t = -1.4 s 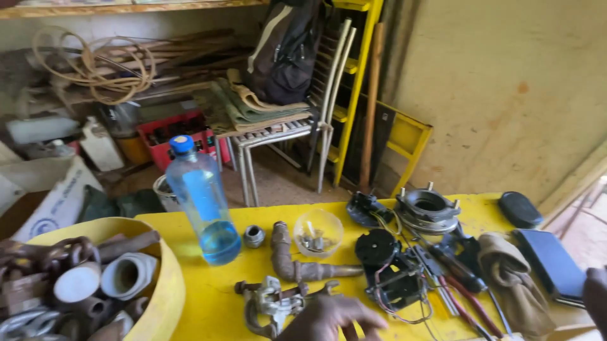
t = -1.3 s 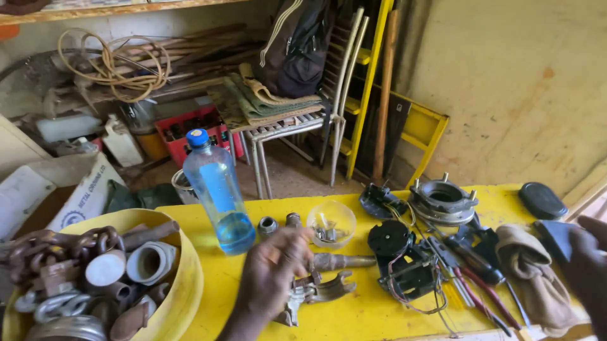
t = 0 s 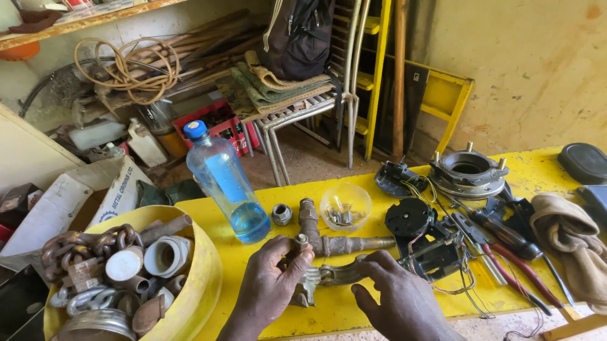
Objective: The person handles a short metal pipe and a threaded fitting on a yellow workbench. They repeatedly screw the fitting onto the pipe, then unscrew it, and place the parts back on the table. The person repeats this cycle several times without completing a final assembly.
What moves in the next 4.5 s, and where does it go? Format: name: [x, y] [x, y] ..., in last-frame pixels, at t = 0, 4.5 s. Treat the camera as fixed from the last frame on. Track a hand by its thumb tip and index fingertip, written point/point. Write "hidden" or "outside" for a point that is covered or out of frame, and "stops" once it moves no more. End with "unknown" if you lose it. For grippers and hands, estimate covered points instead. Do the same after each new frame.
grey plastic cable gland: [168, 256] [243, 211]
left hand: [309, 250]/[307, 261] [321, 237]/[329, 231]
right hand: [355, 288]/[356, 271] [252, 198]/[252, 202]

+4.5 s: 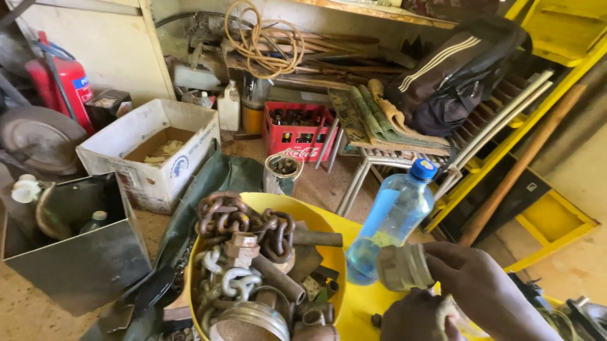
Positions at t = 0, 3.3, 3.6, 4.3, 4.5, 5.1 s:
grey plastic cable gland: [405, 267] hidden [341, 300] stops
brass hex threaded fitting: [243, 244] [248, 237] [422, 272] outside outside outside
short threaded brass pipe piece: [241, 259] [263, 239] [442, 277] outside outside outside
right hand: [423, 260]/[409, 259] [230, 261]/[240, 234] [424, 301]/[431, 297] outside outside outside

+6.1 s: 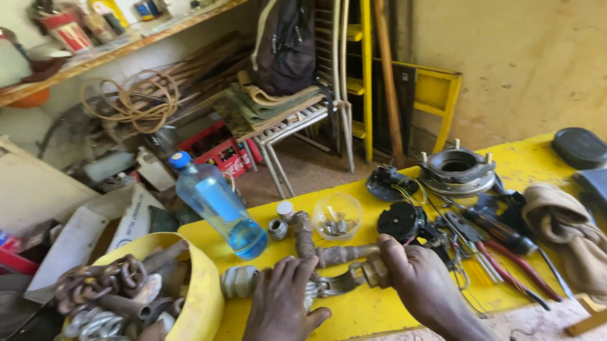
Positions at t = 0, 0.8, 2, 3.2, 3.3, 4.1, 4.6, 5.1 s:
silver scaffold clamp: [313, 289] [313, 292] [109, 252] [118, 244] stops
brass hex threaded fitting: [373, 273] [381, 261] [356, 269] [342, 285] [341, 285] [329, 281] hidden hidden
short threaded brass pipe piece: [383, 272] [391, 260] [364, 266] [351, 284] [348, 286] [337, 281] hidden hidden
left hand: [331, 312]/[316, 262] [301, 283]/[308, 269] [120, 216]/[132, 203] [354, 295]/[333, 279] [350, 286]/[327, 287] [316, 260]/[325, 277] [314, 253]/[339, 286] [313, 274]/[314, 280]
right hand: [383, 234]/[403, 279] [387, 225]/[391, 271] [360, 238]/[356, 253] [345, 255]/[359, 286] [347, 260]/[362, 296] [337, 249]/[343, 298] [330, 254]/[338, 284] [327, 264]/[340, 300]

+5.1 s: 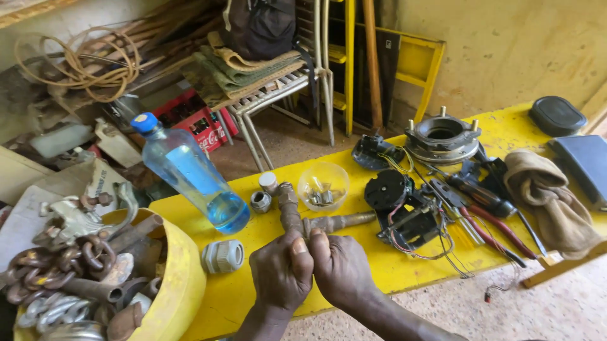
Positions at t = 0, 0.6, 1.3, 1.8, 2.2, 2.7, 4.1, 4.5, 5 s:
brass hex threaded fitting: hidden hidden hidden [307, 265] hidden hidden hidden [317, 263] [280, 252]
left hand: [301, 241]/[302, 248] [310, 237]/[307, 251] [301, 228]/[315, 251] [315, 259]/[299, 265] [301, 235]/[311, 263] [311, 247]/[309, 245] [302, 232]/[314, 257] [307, 249]/[303, 264] [271, 226]/[298, 262]
right hand: [314, 231]/[327, 266] [320, 240]/[329, 256] [317, 225]/[321, 253] [318, 246]/[321, 271] [315, 232]/[326, 265] [320, 237]/[325, 261] [316, 230]/[324, 261] [320, 242]/[322, 280] [318, 275]/[334, 280]

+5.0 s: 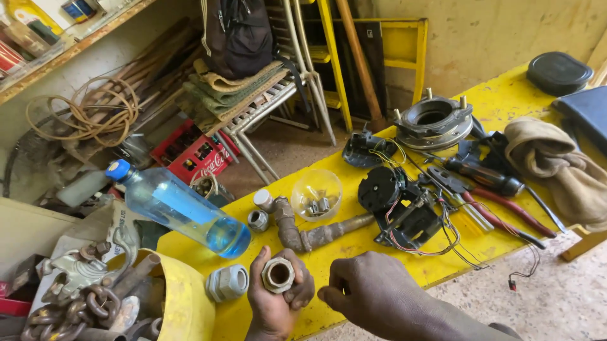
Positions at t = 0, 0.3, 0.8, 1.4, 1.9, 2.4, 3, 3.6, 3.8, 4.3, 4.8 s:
brass hex threaded fitting: [278, 275] [279, 271] [291, 262] [279, 263] [266, 265] [307, 271] [322, 281] [313, 270] [315, 284] hidden hidden
short threaded brass pipe piece: hidden hidden hidden [319, 282] [306, 284] [330, 264] [333, 280] [321, 267] [325, 280] hidden hidden
left hand: [265, 248]/[298, 281] [267, 245]/[299, 277] [272, 243]/[300, 255] [277, 257]/[293, 260] [274, 252]/[287, 251] [310, 277]/[309, 260] [327, 285]/[312, 289] [299, 256]/[318, 276] [309, 278]/[302, 289] [306, 259]/[314, 275] [297, 257]/[315, 284]
right hand: [322, 292]/[340, 295] [320, 294]/[346, 297] [300, 289]/[307, 245] [310, 287]/[309, 273] [305, 293]/[305, 285] [331, 244]/[339, 275] [326, 244]/[346, 296] [322, 239]/[336, 275] [322, 255]/[326, 286] [326, 242]/[335, 270] [311, 259]/[326, 270]

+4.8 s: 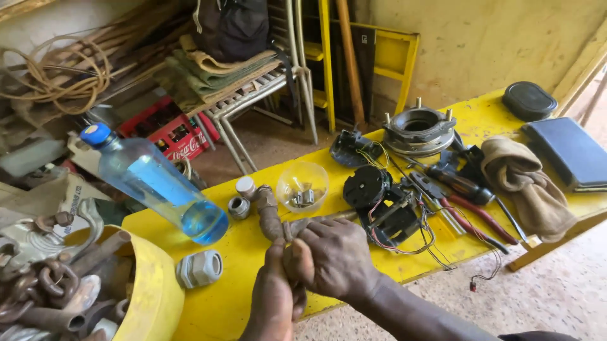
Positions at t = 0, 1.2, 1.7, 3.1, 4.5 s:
brass hex threaded fitting: hidden [304, 252] hidden [278, 246] [289, 246]
short threaded brass pipe piece: hidden hidden hidden [292, 228] [295, 250]
left hand: [279, 241]/[294, 268] [316, 254]/[311, 232] [293, 235]/[296, 268] [261, 220]/[288, 250] [278, 227]/[291, 240]
right hand: [299, 240]/[309, 254] [313, 247]/[323, 250] [297, 245]/[313, 259] [299, 220]/[297, 249] [293, 240]/[299, 277]

